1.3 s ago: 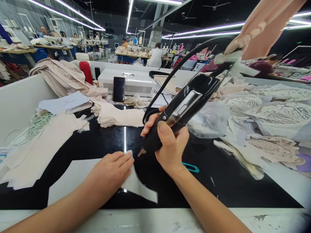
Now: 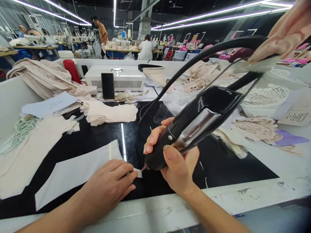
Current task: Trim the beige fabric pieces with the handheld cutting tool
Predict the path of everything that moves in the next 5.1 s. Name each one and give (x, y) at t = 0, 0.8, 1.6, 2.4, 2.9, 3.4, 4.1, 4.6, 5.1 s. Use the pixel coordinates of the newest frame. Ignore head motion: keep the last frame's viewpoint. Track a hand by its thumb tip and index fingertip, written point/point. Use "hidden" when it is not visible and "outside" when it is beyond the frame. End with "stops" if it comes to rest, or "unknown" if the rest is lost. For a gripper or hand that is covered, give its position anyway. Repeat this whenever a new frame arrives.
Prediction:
black handheld cutting tool: (195, 124) (195, 125) (202, 130) (173, 114) (167, 116) (182, 118) (175, 124) (191, 128) (187, 114)
pale beige fabric piece: (87, 170) (86, 171) (86, 171) (91, 169) (91, 168) (90, 168) (86, 168) (87, 168) (111, 166)
left hand: (135, 184)/(138, 176) (136, 183)/(139, 175) (134, 182)/(137, 177) (132, 182)/(135, 180) (132, 182)/(136, 178) (132, 182)/(134, 180) (131, 179)/(131, 183) (130, 179)/(130, 183) (116, 158)/(119, 163)
right hand: (163, 144)/(164, 125) (163, 143)/(166, 124) (164, 148)/(167, 129) (147, 130)/(153, 117) (141, 133)/(147, 120) (150, 133)/(156, 122) (142, 145)/(148, 127) (156, 146)/(159, 129) (160, 122)/(167, 114)

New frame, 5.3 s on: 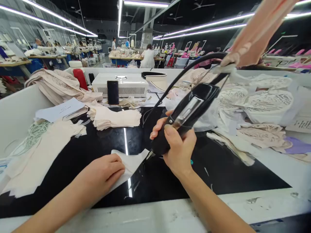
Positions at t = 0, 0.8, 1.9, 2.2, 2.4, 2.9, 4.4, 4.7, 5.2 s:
black handheld cutting tool: (186, 116) (167, 116) (156, 123) (160, 123) (154, 123) (166, 119) (164, 113) (148, 109) (146, 110)
pale beige fabric piece: (119, 170) (113, 179) (111, 181) (110, 181) (109, 182) (112, 182) stops
left hand: (122, 168)/(125, 175) (131, 172)/(137, 161) (132, 174)/(140, 155) (131, 177)/(140, 154) (130, 177)/(141, 155) (119, 173)/(125, 172) (118, 161)/(126, 158) stops
right hand: (161, 124)/(167, 116) (148, 124)/(156, 122) (137, 134)/(147, 132) (140, 135)/(149, 133) (134, 138)/(144, 134) (145, 128)/(154, 126) (144, 120)/(150, 114) (130, 116)/(138, 110) (129, 118)/(136, 112)

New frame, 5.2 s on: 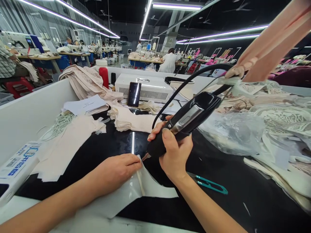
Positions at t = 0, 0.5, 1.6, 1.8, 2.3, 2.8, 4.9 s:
black handheld cutting tool: (184, 122) (198, 128) (207, 140) (206, 142) (253, 154) (291, 179) (277, 138)
left hand: (133, 167)/(142, 168) (133, 169)/(142, 170) (139, 179)/(146, 181) (139, 179)/(146, 181) (143, 181)/(148, 181) (150, 193)/(155, 195) (145, 162)/(142, 168)
right hand: (161, 127)/(168, 121) (168, 134)/(174, 127) (170, 140)/(176, 135) (169, 142)/(175, 137) (198, 151)/(200, 142) (213, 172)/(217, 158) (205, 186)/(207, 187)

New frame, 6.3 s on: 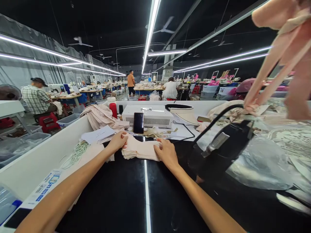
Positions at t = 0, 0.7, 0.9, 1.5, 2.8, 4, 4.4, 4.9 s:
black handheld cutting tool: (225, 150) (225, 150) (225, 150) (225, 150) (225, 150) (225, 150) (225, 150) (211, 159)
pale beige fabric piece: hidden (87, 169) (87, 169) (89, 165) (121, 192) (130, 189) (136, 187) (137, 187)
left hand: (129, 136)/(127, 134) (96, 150)/(94, 147) (96, 150)/(93, 147) (99, 142)/(99, 149) (131, 164)/(123, 175) (140, 219)/(146, 213) (141, 216)/(146, 215) (150, 222)/(149, 229)
right hand: (153, 143)/(155, 139) (142, 161)/(138, 158) (140, 165)/(135, 163) (129, 173)/(126, 166) (125, 212)/(136, 213) (154, 187)/(143, 184) (198, 186)/(274, 169) (184, 161)/(193, 150)

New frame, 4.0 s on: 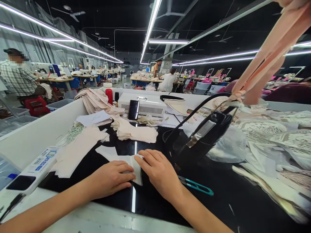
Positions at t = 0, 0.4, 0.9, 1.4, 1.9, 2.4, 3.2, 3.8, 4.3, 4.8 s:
black handheld cutting tool: (203, 137) (203, 137) (195, 133) (188, 145) (184, 145) (184, 146) (185, 146) (185, 146) (182, 147) (178, 146)
left hand: (131, 183)/(136, 180) (132, 181)/(136, 181) (139, 184)/(138, 190) (139, 184)/(139, 190) (137, 183)/(139, 190) (139, 182)/(140, 185) (135, 179)/(141, 185) (133, 180)/(140, 187) stops
right hand: (144, 160)/(135, 159) (181, 154)/(236, 135) (173, 136)/(181, 129) (163, 155)/(170, 139) (157, 155)/(167, 142) (156, 156)/(165, 143) (156, 156)/(166, 143) (156, 154)/(166, 142) (155, 154)/(165, 143) (152, 152)/(164, 145)

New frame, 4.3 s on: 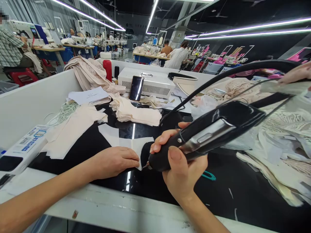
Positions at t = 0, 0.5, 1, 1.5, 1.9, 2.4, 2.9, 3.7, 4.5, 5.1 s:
black handheld cutting tool: (207, 134) (199, 132) (200, 132) (199, 137) (233, 127) (212, 125) (209, 125) (209, 131) (207, 128) (214, 126)
pale beige fabric piece: (127, 144) (126, 144) (126, 144) (126, 145) (126, 159) (122, 159) stops
left hand: (132, 163)/(141, 168) (131, 162)/(140, 169) (132, 162)/(140, 168) (130, 161)/(140, 167) (128, 170)/(141, 181) (150, 167)/(154, 162) (149, 165)/(151, 161) (150, 165)/(152, 161) (147, 164)/(151, 162) (145, 165)/(146, 164)
right hand: (169, 142)/(180, 127) (162, 138)/(178, 131) (162, 138)/(179, 130) (158, 144)/(176, 133) (196, 129)/(204, 127) (184, 126)/(193, 125) (182, 127)/(191, 126) (181, 131)/(193, 129) (180, 128)/(190, 126) (182, 128)/(193, 128)

